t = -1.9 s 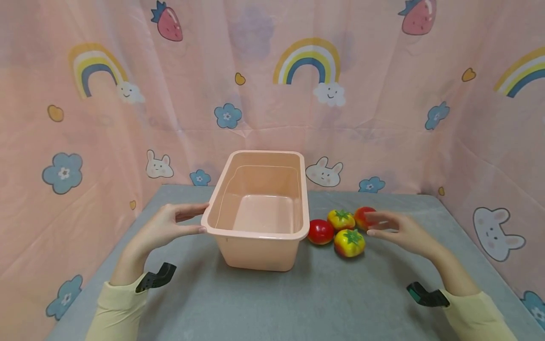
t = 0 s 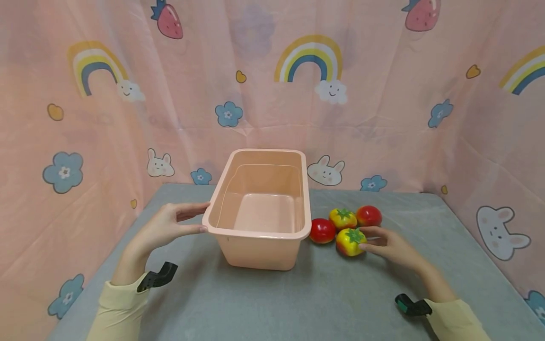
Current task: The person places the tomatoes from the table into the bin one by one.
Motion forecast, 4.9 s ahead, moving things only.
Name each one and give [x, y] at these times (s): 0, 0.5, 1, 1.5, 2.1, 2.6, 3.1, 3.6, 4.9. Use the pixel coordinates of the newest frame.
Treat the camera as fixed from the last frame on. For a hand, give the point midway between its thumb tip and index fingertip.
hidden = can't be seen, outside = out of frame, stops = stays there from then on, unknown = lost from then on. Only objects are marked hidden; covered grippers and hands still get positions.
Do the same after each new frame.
red and yellow tomato: [351, 242] [351, 243] [351, 242] [351, 243] [351, 244] [357, 244] [360, 243] [363, 240] [365, 226]
right hand: [366, 236] [363, 237] [362, 239] [362, 239] [363, 239] [368, 238] [372, 238] [375, 235] [376, 222]

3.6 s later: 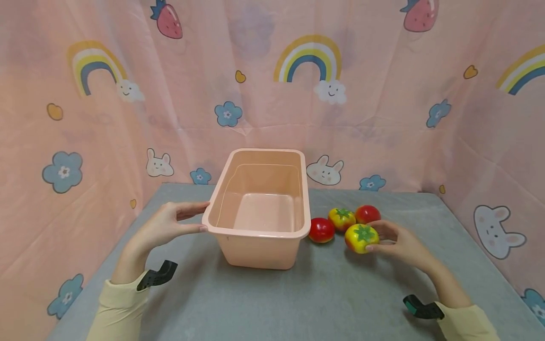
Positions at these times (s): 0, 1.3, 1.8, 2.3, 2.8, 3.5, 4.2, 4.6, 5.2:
red and yellow tomato: [362, 239] [363, 225] [359, 217] [352, 209] [347, 201] [336, 190] [318, 183] [309, 181] [294, 179]
right hand: [373, 234] [375, 221] [370, 212] [365, 204] [359, 197] [346, 189] [329, 180] [321, 178] [307, 176]

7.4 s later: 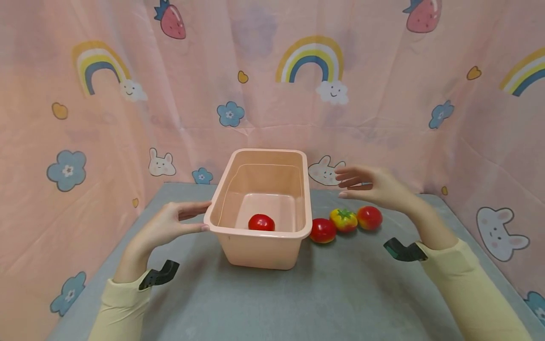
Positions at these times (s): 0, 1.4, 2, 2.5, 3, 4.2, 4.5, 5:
right hand: [344, 186] [375, 201] [385, 205] [387, 207] [384, 209] [381, 214] [383, 214] [387, 214]

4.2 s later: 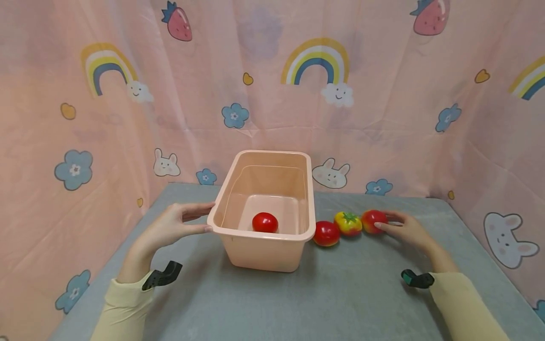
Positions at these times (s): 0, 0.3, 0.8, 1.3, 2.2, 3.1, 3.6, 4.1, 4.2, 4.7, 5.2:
red and yellow tomato: [375, 223] [376, 223] [380, 223] [384, 221] [389, 220] [381, 213] [375, 210] [366, 205] [364, 204] [348, 197] [332, 188]
right hand: [386, 218] [387, 218] [392, 218] [397, 217] [401, 216] [394, 209] [388, 207] [378, 201] [376, 199] [362, 192] [348, 184]

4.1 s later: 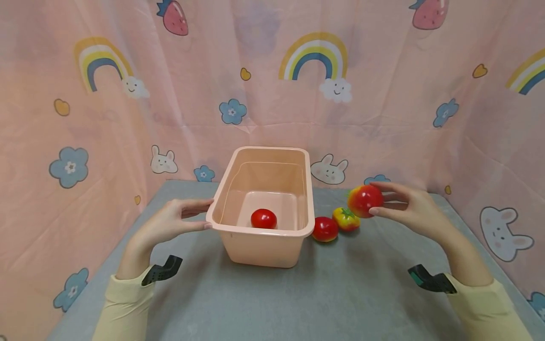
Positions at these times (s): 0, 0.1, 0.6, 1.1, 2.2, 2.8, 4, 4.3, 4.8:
red and yellow tomato: [365, 201] [364, 200] [349, 192] [335, 184] [304, 166] [289, 192] stops
right hand: [377, 197] [375, 195] [361, 188] [346, 180] [315, 163] [311, 165] [345, 180] [352, 184] [362, 190]

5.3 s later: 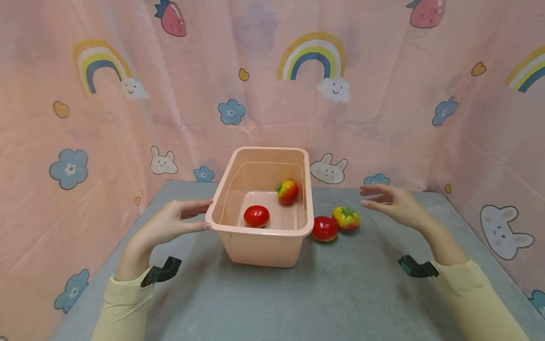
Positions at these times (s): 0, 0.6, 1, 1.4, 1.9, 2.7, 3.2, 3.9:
right hand: [366, 196] [370, 204] [370, 209] [369, 212] [361, 214] [354, 216] [357, 216] [366, 218]

